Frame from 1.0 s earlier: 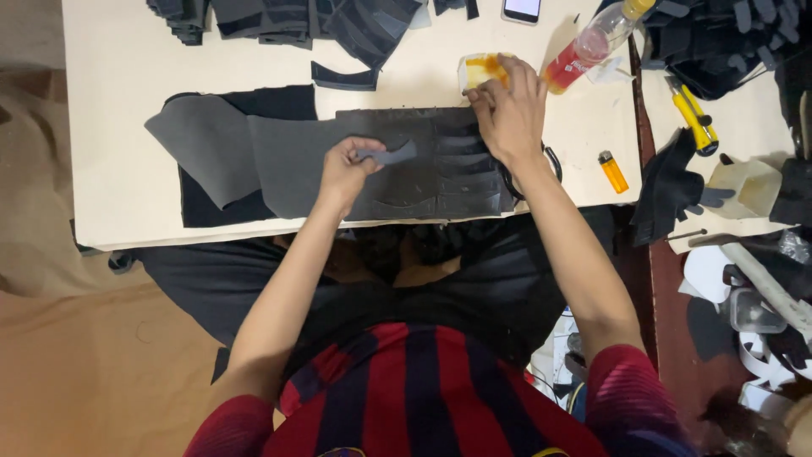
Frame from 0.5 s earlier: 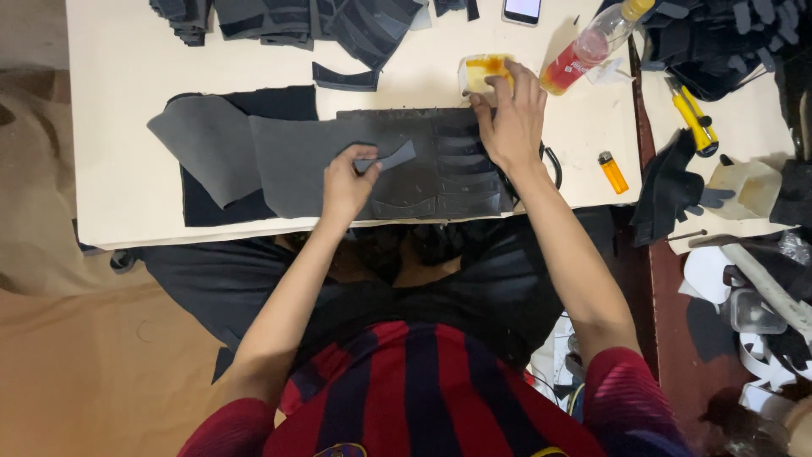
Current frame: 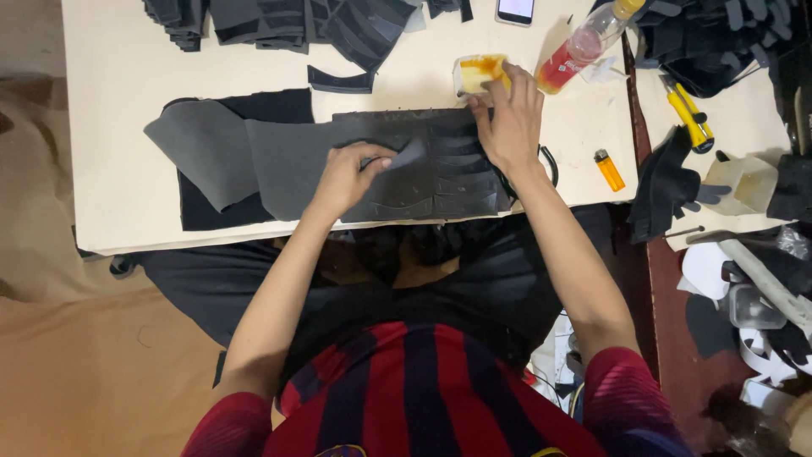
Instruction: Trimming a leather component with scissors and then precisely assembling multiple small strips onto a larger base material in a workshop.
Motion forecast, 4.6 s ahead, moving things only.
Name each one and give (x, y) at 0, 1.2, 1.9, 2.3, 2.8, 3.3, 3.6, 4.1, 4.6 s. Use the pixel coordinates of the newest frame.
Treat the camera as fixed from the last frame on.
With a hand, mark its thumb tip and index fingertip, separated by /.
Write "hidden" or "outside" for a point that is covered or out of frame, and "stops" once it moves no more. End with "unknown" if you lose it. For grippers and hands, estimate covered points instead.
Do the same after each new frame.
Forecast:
left hand: (390, 158)/(396, 157) (382, 176)/(386, 168) (351, 163)/(361, 160) (354, 165)/(362, 163) (361, 168)/(364, 168) (360, 171)/(361, 169) (358, 169)/(357, 164) (381, 165)/(382, 163) (384, 163)/(384, 170)
right hand: (476, 99)/(486, 87) (416, 167)/(410, 145) (382, 201)/(367, 178) (385, 190)/(366, 181) (397, 190)/(388, 170) (421, 167)/(411, 139) (448, 144)/(440, 127) (387, 173)/(395, 157) (397, 165)/(393, 153)

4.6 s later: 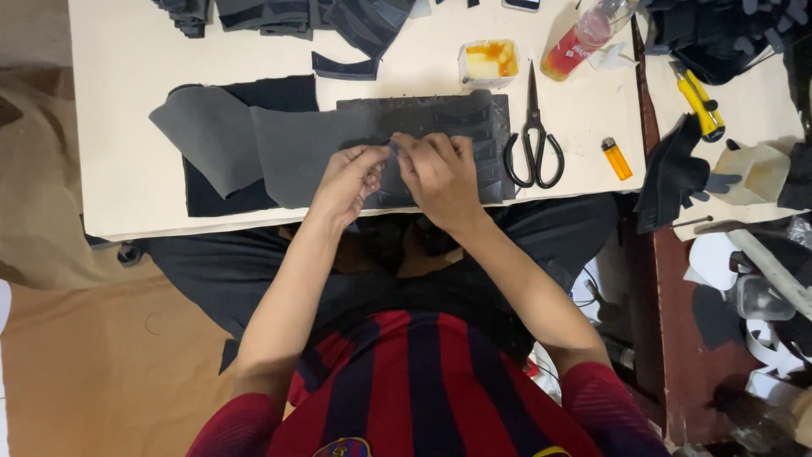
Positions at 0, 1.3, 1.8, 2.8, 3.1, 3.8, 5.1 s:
curved dark gray leather strip: (392, 150) (402, 178) stops
left hand: (388, 150)/(387, 158) (374, 176)/(363, 165) (373, 173)/(359, 166) (363, 176)/(363, 168) (403, 219)/(403, 179) (398, 209)/(382, 177) (349, 77)/(351, 64)
right hand: (401, 151)/(397, 139) (435, 173)/(454, 144) (436, 175)/(451, 144) (435, 175)/(436, 139) (401, 212)/(399, 175) (415, 222)/(412, 175) (480, 64)/(476, 68)

